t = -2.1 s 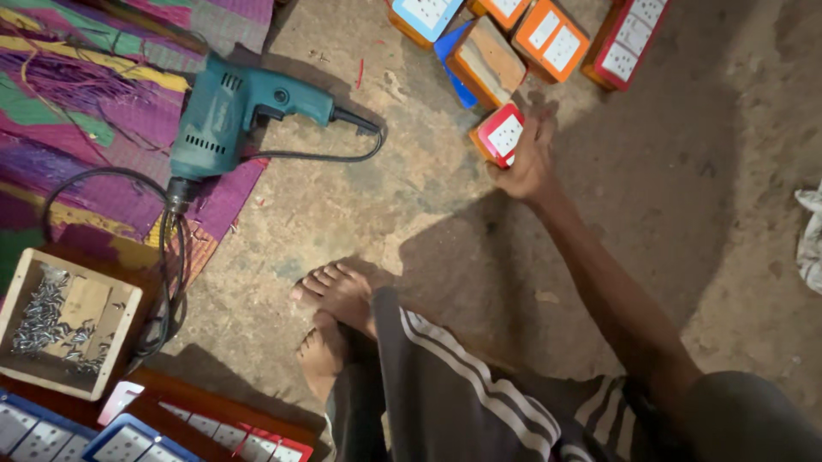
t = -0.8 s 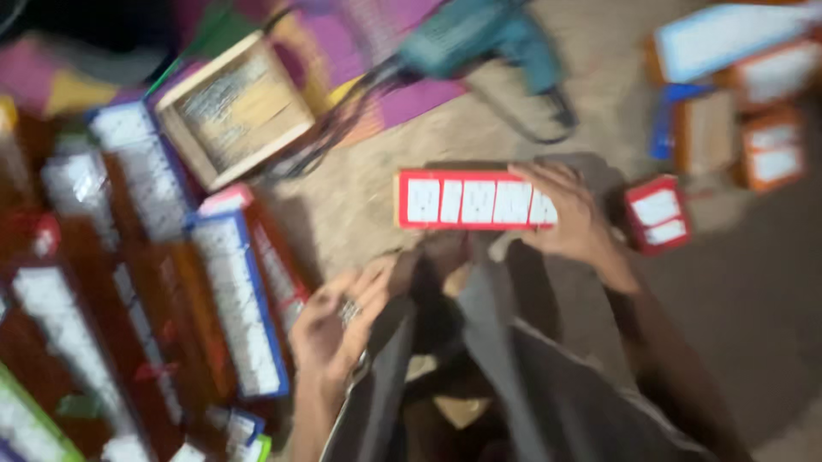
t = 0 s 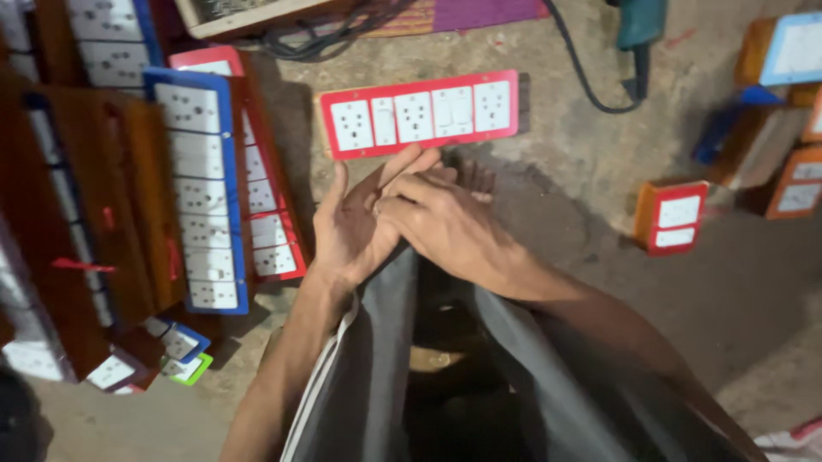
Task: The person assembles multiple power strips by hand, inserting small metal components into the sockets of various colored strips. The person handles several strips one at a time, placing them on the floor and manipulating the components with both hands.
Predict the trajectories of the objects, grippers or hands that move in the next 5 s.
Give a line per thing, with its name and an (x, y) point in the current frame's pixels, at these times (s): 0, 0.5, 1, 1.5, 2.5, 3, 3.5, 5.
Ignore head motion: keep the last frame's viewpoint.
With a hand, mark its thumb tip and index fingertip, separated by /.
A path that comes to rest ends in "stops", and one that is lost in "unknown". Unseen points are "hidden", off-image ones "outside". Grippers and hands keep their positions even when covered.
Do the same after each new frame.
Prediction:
long red power strip: (419, 114) (419, 114) (419, 114) (419, 114) (428, 126) (429, 126) (418, 135) (417, 130)
handful of small screws: (366, 209) (374, 210) (392, 218) hidden hidden hidden hidden hidden
left hand: (334, 163)/(419, 148) (368, 176)/(403, 183) (393, 181)/(422, 184) (304, 142)/(326, 141) (390, 176)/(346, 114) (391, 178)/(348, 114) (387, 182)/(345, 123) (369, 170)/(341, 130)
right hand: (394, 220)/(375, 206) (416, 210)/(410, 195) (416, 213)/(412, 207) (500, 131)/(513, 114) (489, 76)/(505, 73) (499, 70)/(490, 72) unknown

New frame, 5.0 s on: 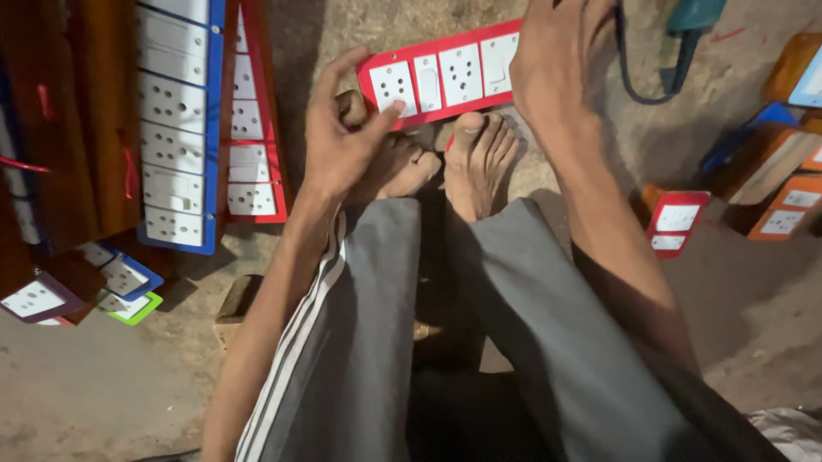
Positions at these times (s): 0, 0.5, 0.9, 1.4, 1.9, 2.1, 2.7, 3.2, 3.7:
long red power strip: (459, 73) (474, 65) stops
handful of small screws: hidden hidden (373, 150) (361, 141) (354, 148) (353, 146) (350, 147) (353, 144) (358, 142)
left hand: (393, 111)/(367, 55) (345, 101)/(401, 105) (381, 123)/(404, 117) (367, 122)/(381, 101) (358, 119)/(371, 101) (352, 121)/(370, 99) (351, 119)/(360, 103) (354, 120)/(362, 106) (355, 117)/(373, 103)

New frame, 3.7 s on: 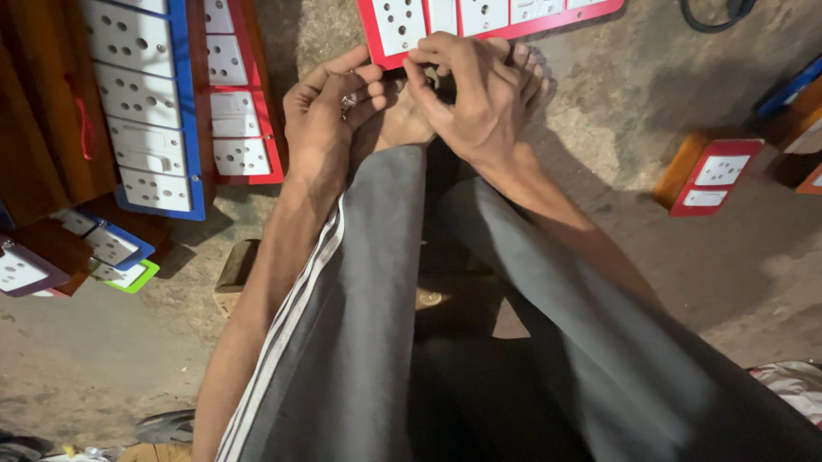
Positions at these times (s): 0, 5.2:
left hand: (343, 71)/(364, 53) (354, 61)/(354, 30)

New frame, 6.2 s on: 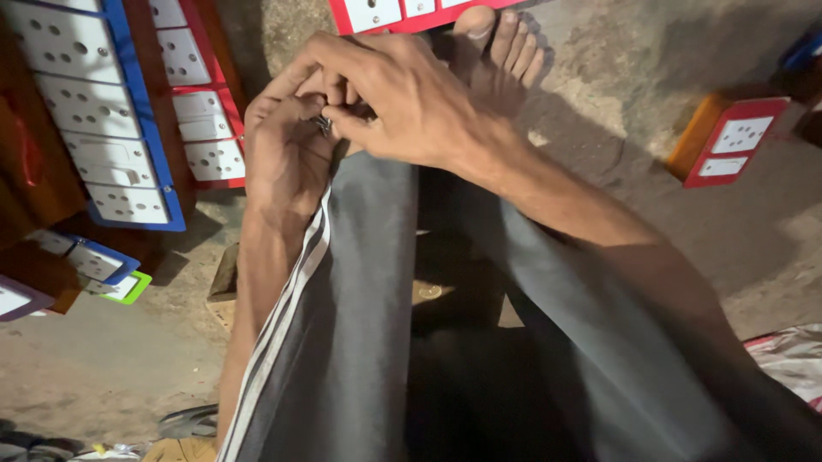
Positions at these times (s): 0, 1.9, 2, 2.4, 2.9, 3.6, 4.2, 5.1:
left hand: (316, 101)/(335, 43) (320, 96)/(331, 60) (319, 95)/(330, 58) (320, 91)/(330, 61) (329, 98)/(338, 60) (345, 93)/(353, 51) (337, 95)/(346, 55) (337, 96)/(346, 57)

